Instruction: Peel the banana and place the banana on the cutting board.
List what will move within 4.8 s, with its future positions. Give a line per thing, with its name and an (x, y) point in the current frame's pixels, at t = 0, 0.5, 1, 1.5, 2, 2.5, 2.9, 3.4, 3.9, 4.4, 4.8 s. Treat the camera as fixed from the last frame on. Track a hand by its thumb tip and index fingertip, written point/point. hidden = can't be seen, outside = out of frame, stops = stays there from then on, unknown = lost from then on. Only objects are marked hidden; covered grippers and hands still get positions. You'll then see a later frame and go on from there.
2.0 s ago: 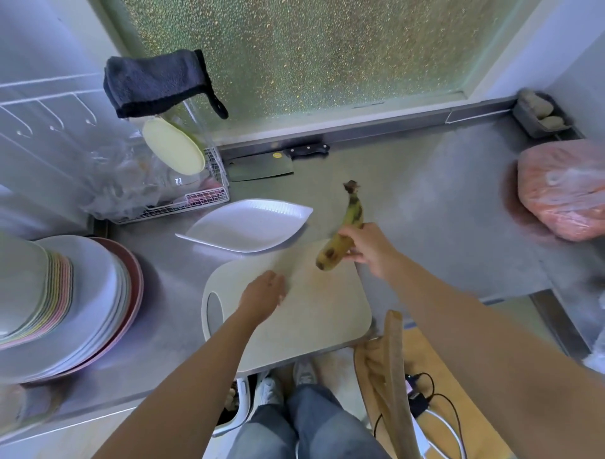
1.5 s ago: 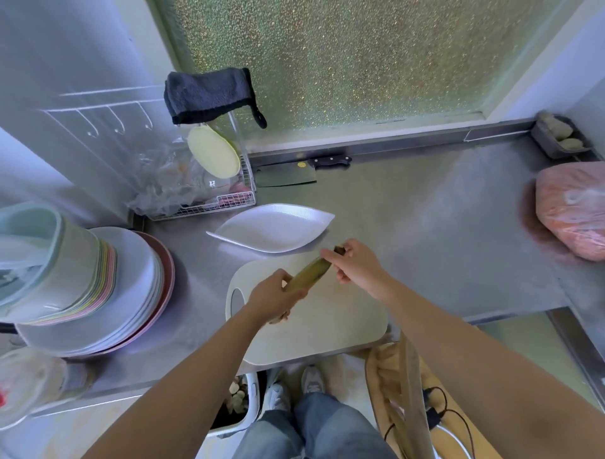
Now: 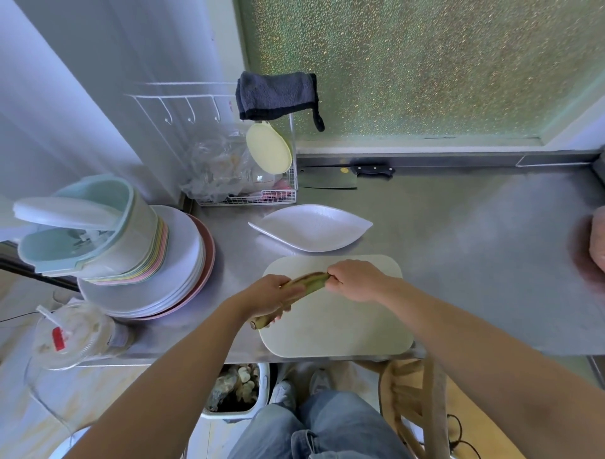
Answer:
banana: (297, 288) (285, 276) (298, 261) (296, 270) (301, 276) (290, 263) (239, 249) (297, 271) (311, 269) (250, 246) (311, 268)
banana peel: hidden hidden hidden hidden hidden hidden (289, 280) (280, 341) (302, 331) (305, 272) (320, 334)
left hand: (304, 285)/(297, 296) (279, 275)/(291, 287) (311, 273)/(307, 262) (298, 278)/(290, 267) (306, 286)/(291, 272) (296, 273)/(289, 269) (231, 242)/(242, 243) (290, 257)/(300, 265) (304, 256)/(315, 262) (237, 231)/(253, 229) (306, 248)/(323, 262)
right hand: (331, 279)/(344, 283) (289, 306)/(273, 268) (308, 242)/(300, 248) (321, 256)/(315, 260) (327, 260)/(325, 263) (316, 251)/(313, 252) (322, 295)/(321, 297) (311, 227)/(310, 237) (334, 233)/(328, 242) (360, 281)/(356, 289) (322, 226)/(317, 241)

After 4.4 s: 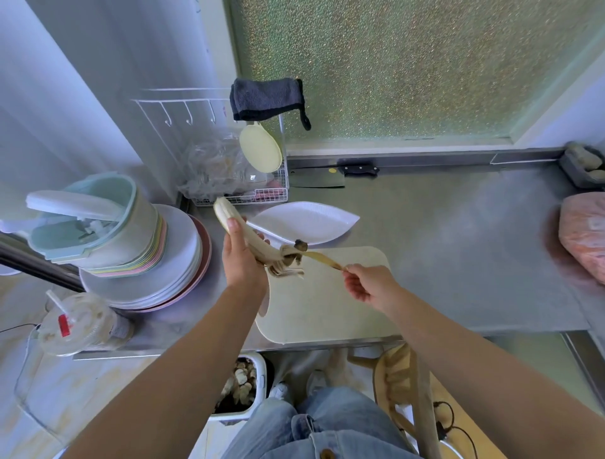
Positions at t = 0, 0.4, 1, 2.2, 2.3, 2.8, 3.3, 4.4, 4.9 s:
banana: (246, 234) (302, 251) (308, 257) (278, 234) (276, 235) (257, 252) (314, 274) (347, 263) (380, 245)
banana peel: (297, 257) (312, 312) (311, 321) (314, 282) (318, 285) (336, 272) (425, 247) (430, 243) (430, 243)
left hand: (234, 219)/(248, 218) (297, 233)/(313, 248) (319, 243)/(316, 252) (279, 221)/(276, 217) (276, 222)/(271, 216) (249, 238)/(254, 242) (327, 253)/(320, 255) (330, 271)/(333, 274) (329, 262)/(329, 265)
right hand: (348, 267)/(344, 273) (310, 212)/(306, 226) (329, 220)/(326, 233) (297, 263)/(300, 258) (300, 262)/(305, 267) (330, 258)/(335, 266) (410, 257)/(419, 254) (362, 238)/(356, 240) (401, 232)/(396, 231)

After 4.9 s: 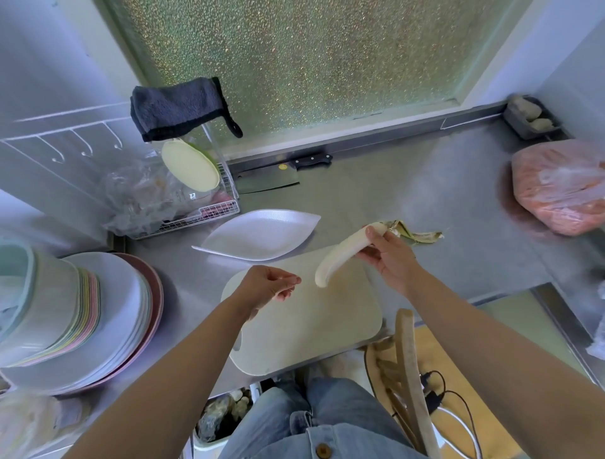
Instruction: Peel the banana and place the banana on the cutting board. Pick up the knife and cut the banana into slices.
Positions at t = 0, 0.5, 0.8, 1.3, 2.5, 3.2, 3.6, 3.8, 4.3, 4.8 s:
banana: (347, 250) (415, 234) (446, 228) (402, 235) (275, 297) (275, 297) (275, 297) (275, 297) (285, 286) (275, 292)
black-handled cleaver knife: (283, 172) (283, 172) (283, 172) (283, 172) (283, 172) (287, 180) (293, 187) (312, 179) (330, 228) (327, 271)
left hand: (297, 279)/(298, 281) (349, 237)/(353, 243) (381, 221)/(390, 225) (392, 224)/(389, 238) (266, 232)/(262, 216) (260, 209)/(258, 205) (260, 211)/(257, 204) (260, 215)/(256, 199) (285, 283)/(278, 269) (271, 305)/(264, 291)
right hand: (366, 230)/(361, 230) (444, 228)/(436, 231) (477, 228)/(469, 229) (427, 225)/(419, 226) (322, 207)/(321, 209) (309, 179)/(310, 168) (316, 190)/(318, 187) (332, 195)/(336, 193) (345, 243)/(340, 243) (339, 287)/(355, 294)

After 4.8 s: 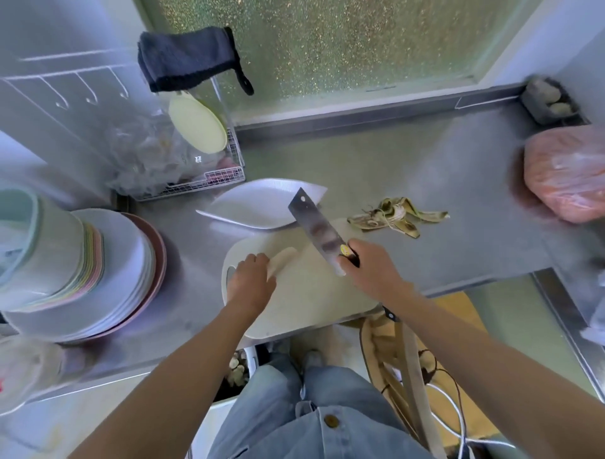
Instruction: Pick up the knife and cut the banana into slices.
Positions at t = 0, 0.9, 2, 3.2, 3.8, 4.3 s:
banana: (277, 261) (290, 272) stops
black-handled cleaver knife: (331, 240) (314, 251) (318, 255) (316, 257) (315, 251) (314, 257)
left hand: (273, 272)/(266, 259) (294, 276)/(291, 257) (298, 271)/(297, 259) (295, 275)/(290, 266) stops
right hand: (341, 257)/(358, 264) (326, 261)/(333, 263) (329, 268)/(335, 275) (326, 269)/(331, 265) stops

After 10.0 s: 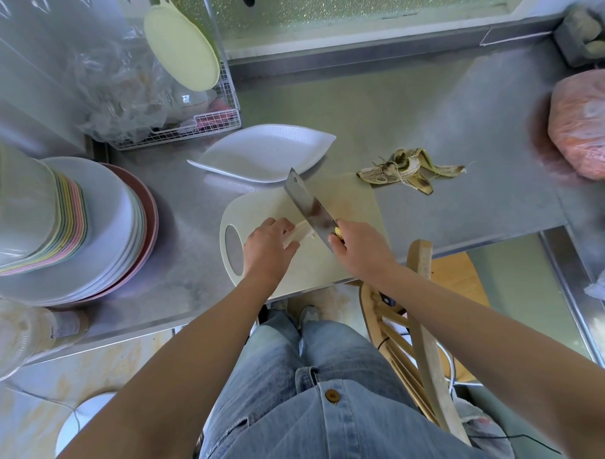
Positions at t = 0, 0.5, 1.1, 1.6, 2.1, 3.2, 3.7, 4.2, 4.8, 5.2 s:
right hand: (331, 231)/(338, 233) (330, 235)/(337, 242) (329, 233)/(336, 235) (330, 231)/(337, 238) (329, 236)/(337, 242) (324, 240)/(330, 246) (327, 233)/(335, 238) (323, 239)/(329, 242) (327, 234)/(335, 240) (323, 240)/(331, 245)

